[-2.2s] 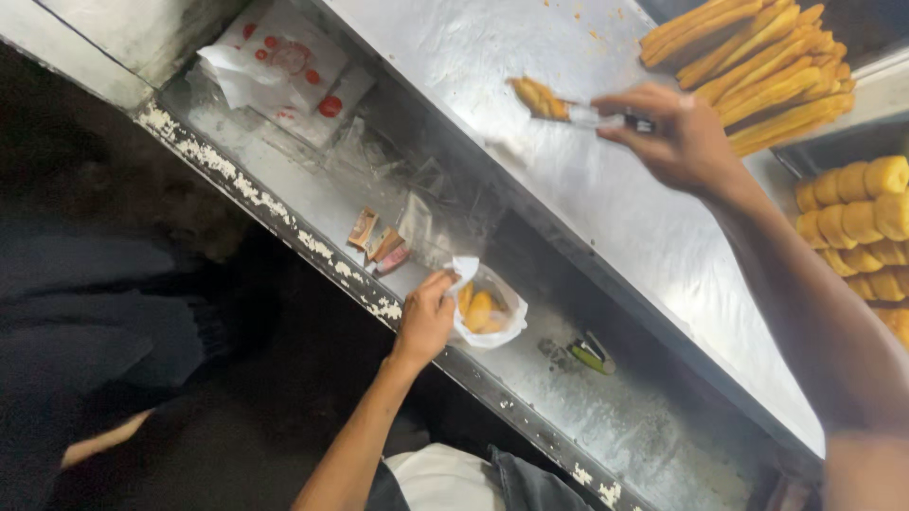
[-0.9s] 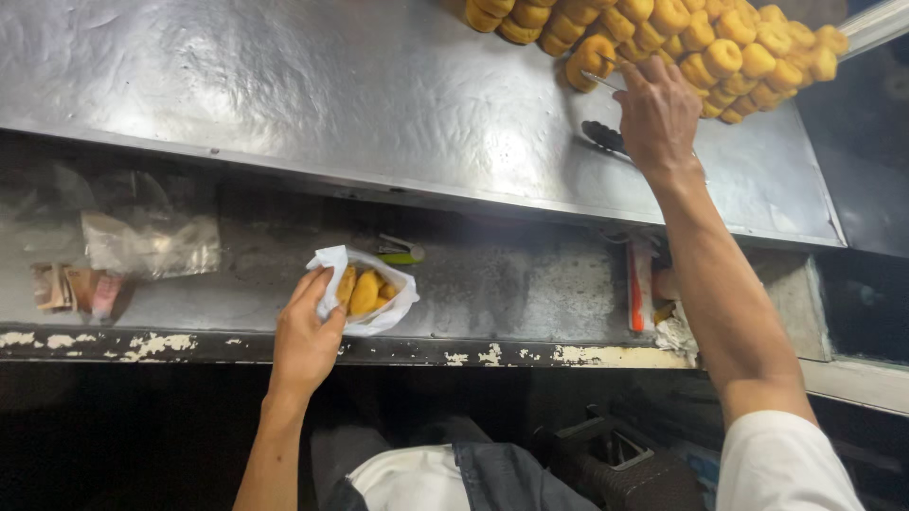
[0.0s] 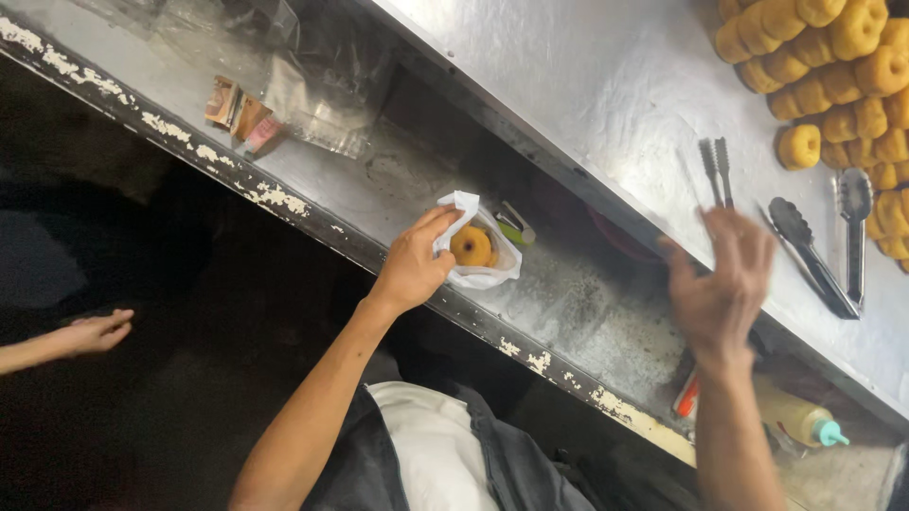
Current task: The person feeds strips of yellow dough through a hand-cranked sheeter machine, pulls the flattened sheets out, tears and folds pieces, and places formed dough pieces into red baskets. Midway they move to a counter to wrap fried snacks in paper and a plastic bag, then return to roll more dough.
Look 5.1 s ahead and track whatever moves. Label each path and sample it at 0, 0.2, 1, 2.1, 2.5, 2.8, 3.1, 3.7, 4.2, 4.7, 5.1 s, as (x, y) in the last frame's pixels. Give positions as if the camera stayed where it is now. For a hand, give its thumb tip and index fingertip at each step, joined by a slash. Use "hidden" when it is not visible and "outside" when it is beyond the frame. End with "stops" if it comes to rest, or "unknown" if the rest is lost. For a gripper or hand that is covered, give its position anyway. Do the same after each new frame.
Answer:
small serrated metal tongs: (719, 179) (719, 179) (719, 179) (578, 30) outside outside hidden hidden hidden hidden hidden
white paper and plastic snack bag: (479, 244) (478, 246) (303, 300) hidden hidden hidden hidden hidden hidden hidden hidden
bunch of folded banknotes: (241, 115) (241, 115) (241, 115) (241, 115) (241, 115) (232, 96) (268, 181) (424, 330) hidden hidden hidden
cash drawer: hidden hidden hidden hidden hidden hidden (416, 303) (403, 333) hidden hidden hidden
left hand: (443, 252)/(458, 212) (451, 254)/(466, 216) (317, 274)/(336, 241) (371, 237)/(382, 232) (400, 238)/(402, 240) (417, 244)/(409, 238) (409, 281)/(398, 269) (411, 334)/(409, 324) (437, 287)/(432, 267) outside outside
right hand: (656, 236)/(683, 219) (519, 268)/(534, 252) (341, 278)/(297, 275) (567, 50)/(572, 47) outside (204, 89)/(155, 65) (233, 184)/(221, 171) (431, 373)/(447, 340) (468, 370)/(472, 349) (270, 412)/(273, 395) outside

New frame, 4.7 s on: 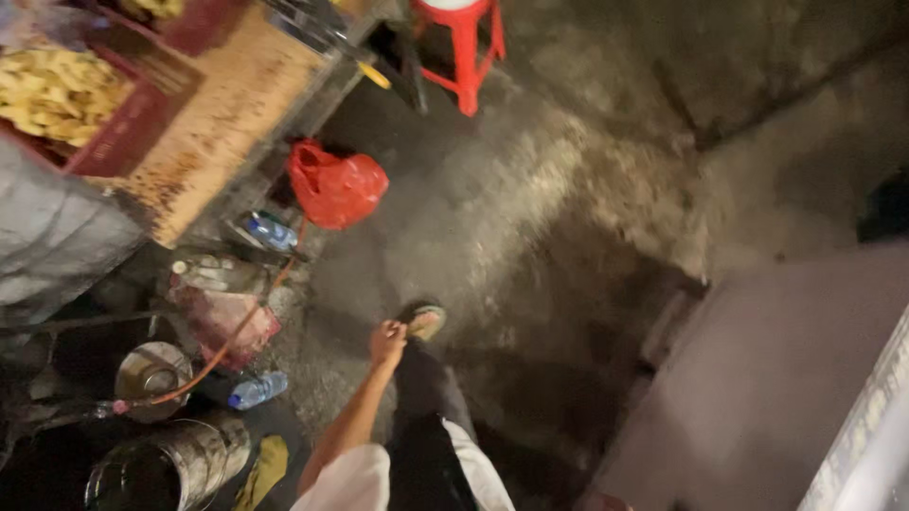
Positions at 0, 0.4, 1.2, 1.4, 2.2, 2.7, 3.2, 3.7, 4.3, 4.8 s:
sheeter crank with yellow handle: (372, 74) (372, 74) (380, 85) (367, 85) (367, 73) (345, 112) (400, 81) hidden hidden hidden
left hand: (414, 312)/(408, 312) (299, 188)/(302, 189) outside outside outside outside outside outside outside outside
right hand: (563, 452)/(567, 444) (465, 263)/(473, 261) (378, 32)/(384, 24) (341, 45)/(347, 39) (331, 38)/(334, 36) (324, 52)/(326, 54) (350, 51)/(357, 51) unknown

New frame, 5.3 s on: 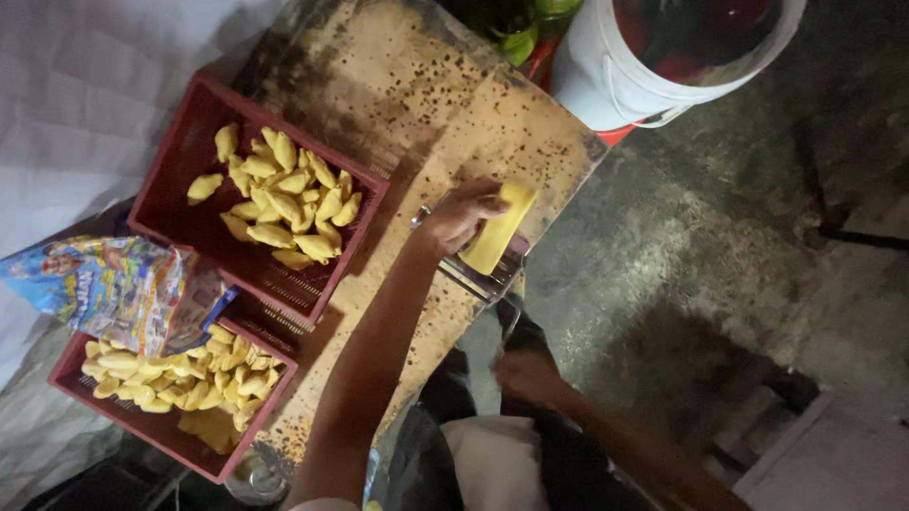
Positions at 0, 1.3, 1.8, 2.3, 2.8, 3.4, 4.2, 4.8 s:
sheeter crank with yellow handle: (506, 363) (562, 352) (594, 267) (536, 302) stops
long yellow dough strip: (498, 227) (497, 211) (501, 210) (499, 230) (441, 294) (400, 381) (459, 291) (446, 296)
left hand: (522, 195)/(524, 182) (523, 191)/(516, 175) (465, 262)/(438, 222) (484, 265)/(463, 220) (439, 312)/(444, 289) (336, 471)/(346, 442) (435, 343)/(440, 331) (457, 329)/(463, 315)
right hand: (505, 358)/(498, 337) (552, 346)/(546, 329) (557, 291)/(553, 276) (568, 275)/(579, 259) (489, 342)/(488, 323) (404, 392)/(396, 375) (478, 258)/(480, 222) (387, 390)/(383, 382)

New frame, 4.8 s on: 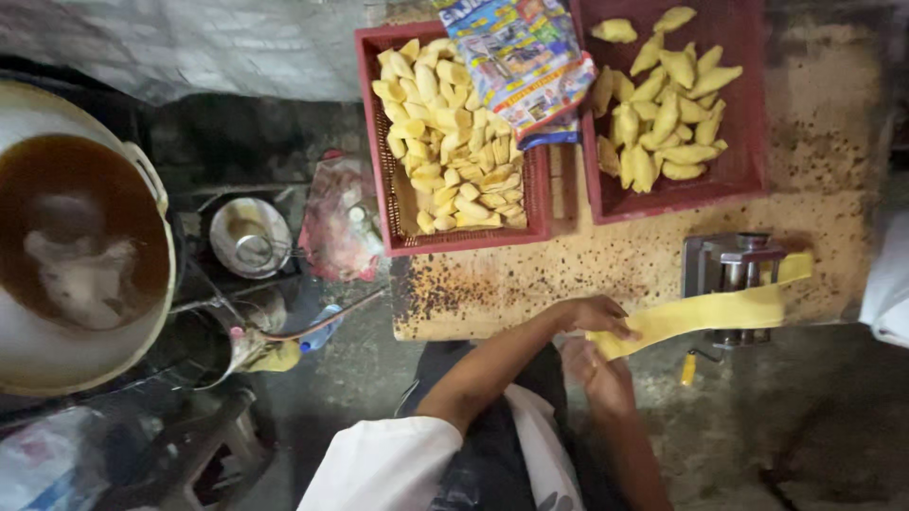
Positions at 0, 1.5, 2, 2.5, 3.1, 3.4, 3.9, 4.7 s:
long yellow dough strip: (692, 315) (669, 310) (682, 318) (701, 315) (779, 304) (805, 304) (692, 301) (687, 300)
pale banana piece: hidden (552, 318) (570, 344) (602, 317) (573, 295) hidden hidden hidden
left hand: (643, 336)/(628, 325) (549, 325)/(555, 300) (587, 350)/(567, 347) (616, 316)/(619, 324) (609, 289)/(584, 305) (648, 243)/(645, 225) (625, 323)/(617, 310) (607, 319)/(602, 307)
right hand: (588, 334)/(577, 322) (563, 314)/(567, 304) (596, 328)/(587, 316) (628, 312)/(595, 301) (762, 299)/(727, 270) (832, 353)/(802, 335) (423, 224)/(429, 195) (456, 177)/(466, 162)

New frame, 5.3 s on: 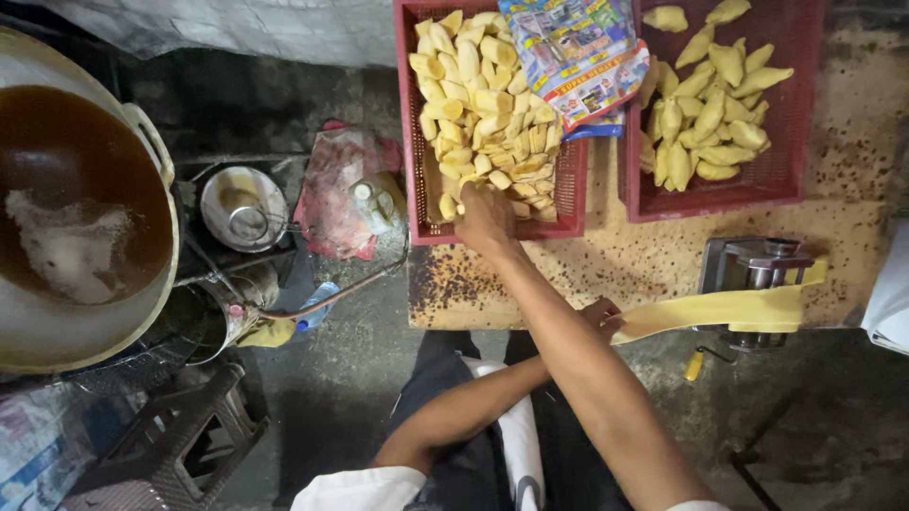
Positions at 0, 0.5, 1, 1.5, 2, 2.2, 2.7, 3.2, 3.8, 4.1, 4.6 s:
long yellow dough strip: (713, 312) (714, 309) (724, 308) (714, 312) (727, 317) (733, 317) (752, 312) (867, 315) (644, 296) (635, 290) (632, 295)
pale banana piece: (447, 207) (449, 211) (644, 298) (601, 324) (631, 332) (645, 329) (679, 300) (657, 210) hidden hidden hidden
pale banana piece: hidden hidden hidden hidden hidden hidden hidden hidden hidden (446, 127) (529, 318)
left hand: (633, 316)/(623, 313) (634, 315)/(626, 312) (595, 300)/(597, 299) (595, 322)/(605, 288) (655, 336)/(614, 339) (663, 314)/(618, 333) (696, 315)/(673, 311) (662, 209)/(671, 216) (533, 318)/(540, 294) (508, 311)/(506, 292) (485, 317)/(492, 320)
right hand: (452, 212)/(461, 186) (437, 216)/(446, 195) (636, 292)/(647, 275) (627, 310)/(623, 300) (660, 322)/(648, 313) (667, 322)/(657, 309) (727, 292)/(701, 278) outside (446, 148)/(467, 119) (426, 119)/(444, 89) (525, 325)/(537, 307)

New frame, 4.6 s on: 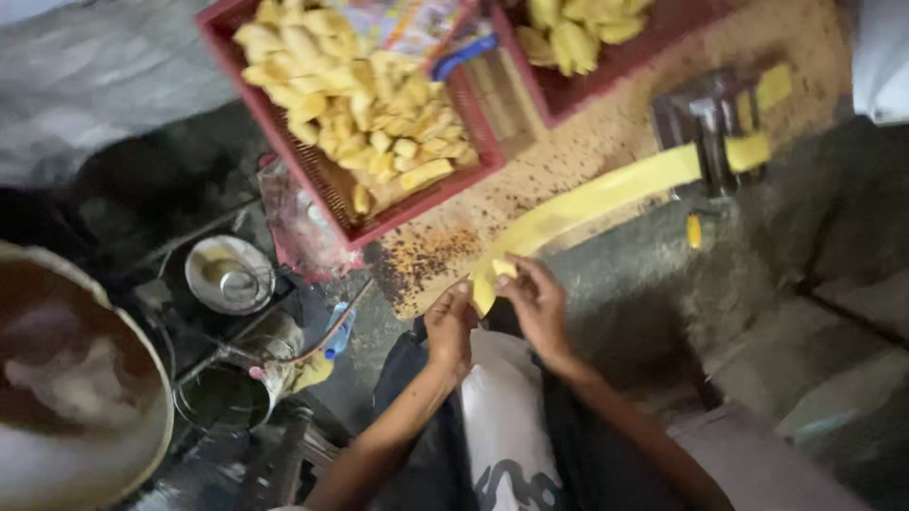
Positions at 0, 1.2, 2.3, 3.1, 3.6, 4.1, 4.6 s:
long yellow dough strip: (596, 199) (593, 266) (624, 224) (618, 181) (611, 187) (606, 202) (606, 220)
pale banana piece: (503, 268) (501, 359) hidden hidden hidden hidden hidden
pale banana piece: hidden hidden hidden hidden (466, 153) (506, 271) (510, 302)
left hand: (465, 285)/(475, 283) (507, 353)/(515, 358) (580, 224)/(539, 178) (515, 249)/(512, 240) (501, 250)/(508, 252) (486, 258)/(505, 267) (513, 297)/(515, 268)
right hand: (501, 277)/(507, 254) (505, 356)/(489, 359) (537, 298)/(517, 319) (429, 104)/(418, 94) (463, 160)/(463, 143) (500, 273)/(509, 257) (524, 280)/(504, 271)

